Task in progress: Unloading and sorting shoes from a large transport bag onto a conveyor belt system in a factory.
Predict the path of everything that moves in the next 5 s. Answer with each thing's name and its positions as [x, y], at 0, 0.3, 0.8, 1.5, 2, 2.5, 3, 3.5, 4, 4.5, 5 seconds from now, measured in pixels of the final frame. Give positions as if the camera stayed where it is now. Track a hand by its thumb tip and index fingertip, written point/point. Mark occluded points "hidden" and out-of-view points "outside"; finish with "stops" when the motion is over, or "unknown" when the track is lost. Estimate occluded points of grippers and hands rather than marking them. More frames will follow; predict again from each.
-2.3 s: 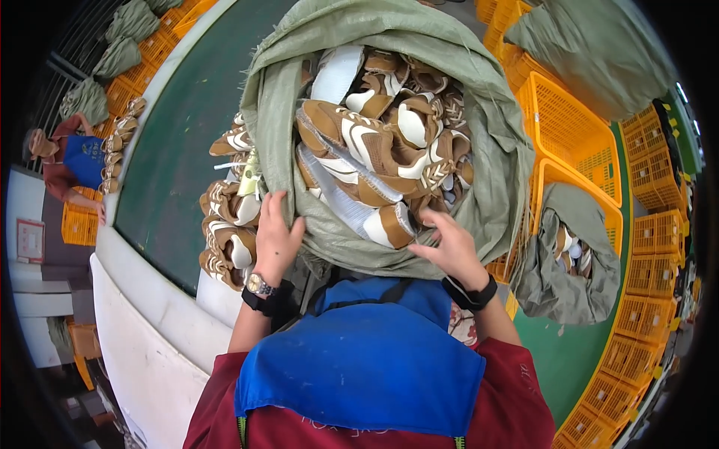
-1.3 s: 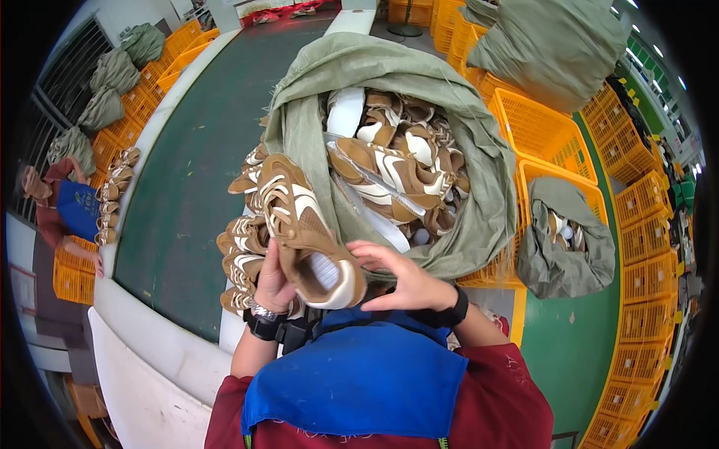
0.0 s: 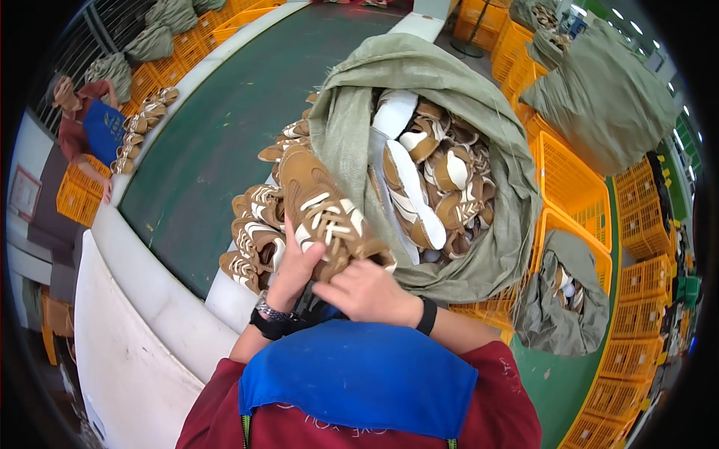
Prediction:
bunch of brown and white sneakers: [329, 216] [293, 223] [296, 243] [302, 240] [300, 242] [291, 246] [313, 187] [329, 217] [213, 225] [197, 265] [216, 258]
brown sneaker with white stripes: hidden hidden [450, 173] [438, 161] [426, 175] [440, 181] [440, 181] [440, 181] [440, 181] [440, 181] hidden
brown sneaker with white sole: hidden hidden hidden hidden [485, 196] [488, 209] [472, 195] [480, 183] [480, 183] [470, 190] [471, 184]
left hand: [323, 237]/[298, 204] [283, 224]/[279, 207] [281, 246]/[281, 222] [289, 244]/[289, 220] [286, 245]/[286, 223] [277, 252]/[274, 229] [322, 217]/[287, 186] [343, 283]/[300, 218] [195, 238]/[187, 227] [165, 280]/[176, 261] [180, 267]/[196, 248]
right hand: [336, 296]/[321, 286] [391, 236]/[393, 223] [438, 193]/[442, 188] [442, 225]/[444, 215] [447, 207]/[460, 182] [499, 206]/[498, 203] [469, 220]/[449, 213] [354, 236]/[343, 235] [380, 241]/[357, 232] [473, 195]/[488, 172] [495, 186]/[493, 166]

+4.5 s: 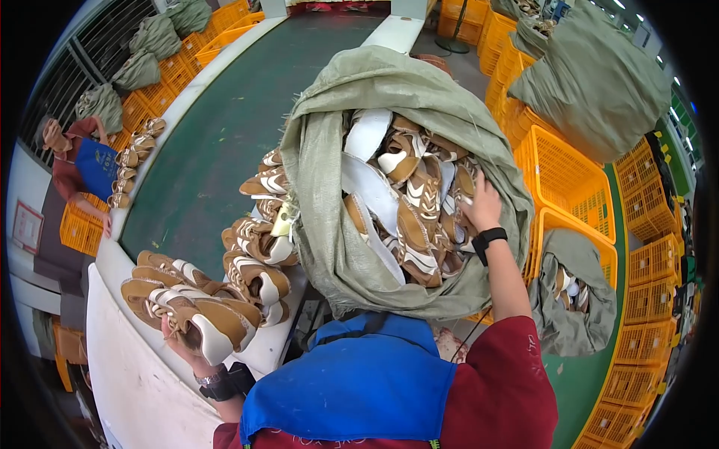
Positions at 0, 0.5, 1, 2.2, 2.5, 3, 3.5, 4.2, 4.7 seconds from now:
bunch of brown and white sneakers: [191, 303] [206, 297] [218, 285] [244, 284] [245, 285] [231, 306] [239, 285] [210, 267] [181, 333]
brown sneaker with white stripes: [424, 196] hidden hidden [407, 214] [423, 221] [423, 221] [423, 221] hidden hidden
brown sneaker with white sole: [458, 202] [458, 196] [485, 191] [468, 216] stops
brown sneaker with white stripes: hidden hidden hidden hidden hidden hidden [499, 189] [333, 256] [246, 331]
left hand: [163, 320]/[171, 301] [174, 309]/[187, 289] [188, 292]/[203, 273] [220, 296]/[212, 273] [222, 300]/[211, 277] [211, 323]/[204, 305] [213, 299]/[210, 279] [212, 276]/[189, 257] [196, 361]/[186, 323]
right hand: [462, 206]/[477, 180] [483, 196]/[480, 174] [507, 211]/[495, 207] [421, 235]/[424, 245] [458, 189]/[465, 202] [459, 184]/[478, 171] [524, 199]/[518, 187] [298, 240]/[258, 135] [179, 331]/[155, 312]

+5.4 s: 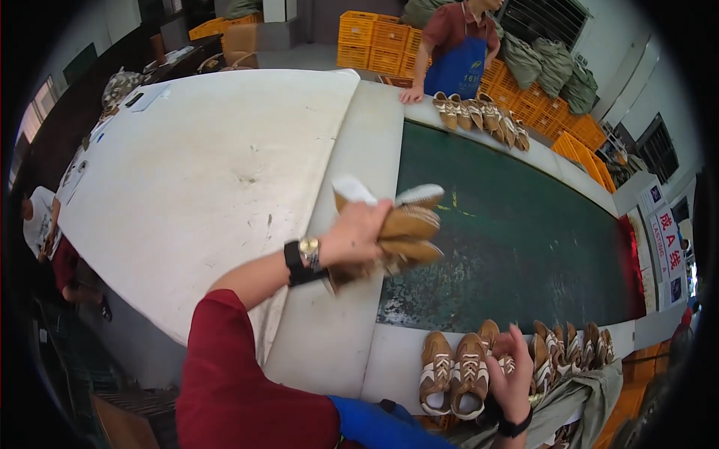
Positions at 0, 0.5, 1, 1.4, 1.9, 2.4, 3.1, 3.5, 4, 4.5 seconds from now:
bunch of brown and white sneakers: [388, 230] [343, 158] [349, 171] stops
brown sneaker with white stripes: hidden hidden hidden hidden outside outside outside [550, 428] [417, 419] outside
brown sneaker with white sole: hidden hidden hidden hidden hidden hidden outside outside [436, 402] outside
left hand: [384, 250]/[386, 212] [350, 180]/[364, 147] [386, 267]/[403, 244] [474, 440]/[500, 432] outside/[488, 448] outside outside/[525, 441] [516, 448]/[536, 416] [343, 371]/[345, 354] [370, 350]/[348, 336]
right hand: [486, 360]/[509, 329] [489, 411]/[501, 395] [484, 433]/[499, 423] outside outside outside outside outside [382, 404]/[387, 392] outside

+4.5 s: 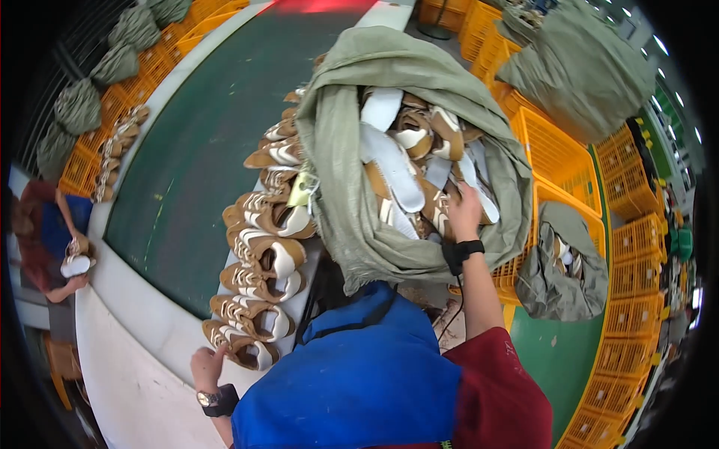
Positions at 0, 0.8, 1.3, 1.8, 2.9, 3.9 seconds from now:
bunch of brown and white sneakers: [440, 208] [446, 195] [285, 230] [233, 290] [267, 249] [278, 240]
brown sneaker with white sole: [393, 168] [393, 168] [391, 169] [424, 143] hidden hidden
left hand: [224, 345]/[213, 359] [383, 257]/[382, 225] [281, 247]/[276, 224] [226, 298]/[220, 282] [252, 273]/[258, 248] [247, 272]/[266, 239]
right hand: [454, 199]/[461, 184] [487, 237]/[448, 228] [406, 188]/[420, 170] [451, 173]/[450, 155] [446, 145]/[448, 133] [335, 293]/[330, 265]

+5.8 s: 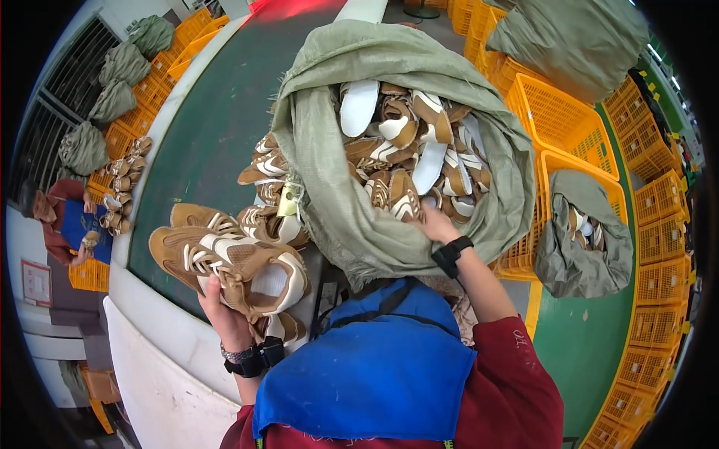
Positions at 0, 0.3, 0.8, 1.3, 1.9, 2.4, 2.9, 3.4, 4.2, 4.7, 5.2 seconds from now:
bunch of brown and white sneakers: [230, 260] [257, 251] [284, 244] [276, 234] [290, 248] [245, 269] [230, 282] [239, 273] [195, 382] [182, 384] [151, 323]
brown sneaker with white sole: [404, 199] [402, 202] [421, 193] [437, 181] hidden hidden hidden hidden hidden hidden hidden
brown sneaker with white stripes: hidden hidden hidden hidden hidden [481, 145] [478, 150] [464, 144] [273, 254] [263, 290] [263, 290]
left hand: [213, 275]/[209, 255] [238, 266]/[232, 244] [271, 262]/[252, 233] [273, 254]/[244, 228] [302, 270]/[283, 238] [225, 281]/[227, 263] [204, 299]/[217, 279] [210, 284]/[220, 265] [193, 397]/[184, 384] [193, 376]/[176, 380] [166, 319]/[146, 315]
right hand: [411, 221]/[421, 208] [403, 233]/[415, 212] [419, 217]/[421, 211] [447, 225]/[418, 183] [320, 294]/[324, 217] [494, 165]/[495, 159] [486, 161]/[496, 147] [465, 158]/[462, 136] [246, 177]/[255, 183] [246, 276]/[235, 259] [429, 186]/[429, 181]

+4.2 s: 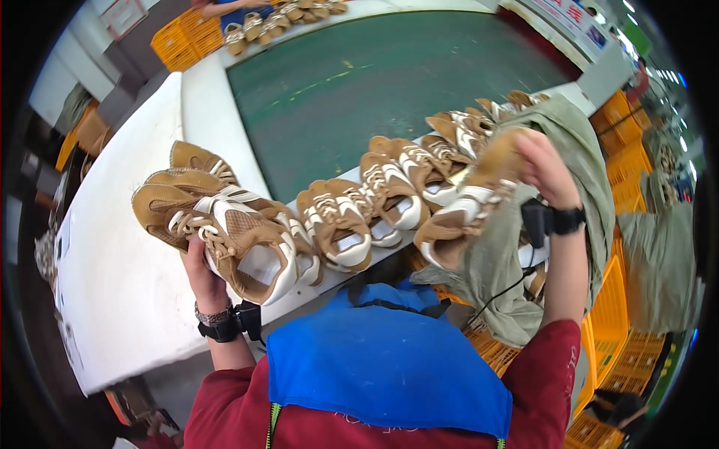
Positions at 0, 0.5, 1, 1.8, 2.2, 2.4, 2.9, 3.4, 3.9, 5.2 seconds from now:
bunch of brown and white sneakers: [216, 224] [176, 212] [195, 139] [203, 151] stops
brown sneaker with white stripes: [472, 202] [365, 216] [365, 216] [365, 216] hidden hidden hidden hidden hidden hidden
brown sneaker with white stripes: hidden hidden hidden hidden [537, 273] [539, 274] [566, 271] [540, 214] [352, 170] [311, 253]
brown sneaker with white stripes: hidden hidden hidden hidden [555, 280] [555, 280] [555, 280] [554, 274] [558, 297] [456, 184]
left hand: [194, 235]/[195, 214] [194, 217]/[174, 204] [211, 151]/[198, 130] [249, 191]/[250, 164] [411, 258]/[432, 224] [463, 278]/[486, 256] [548, 285]/[550, 258] [538, 236]/[528, 206] [340, 168]/[344, 154] [316, 248]/[293, 207]
right hand: [517, 139]/[507, 147] [365, 191]/[364, 170] [539, 265]/[540, 261] [512, 306]/[511, 300] [521, 281]/[541, 282] [527, 279]/[540, 282] [558, 322]/[537, 296] [541, 293]/[553, 285] [559, 312]/[556, 309] [479, 240]/[471, 209]

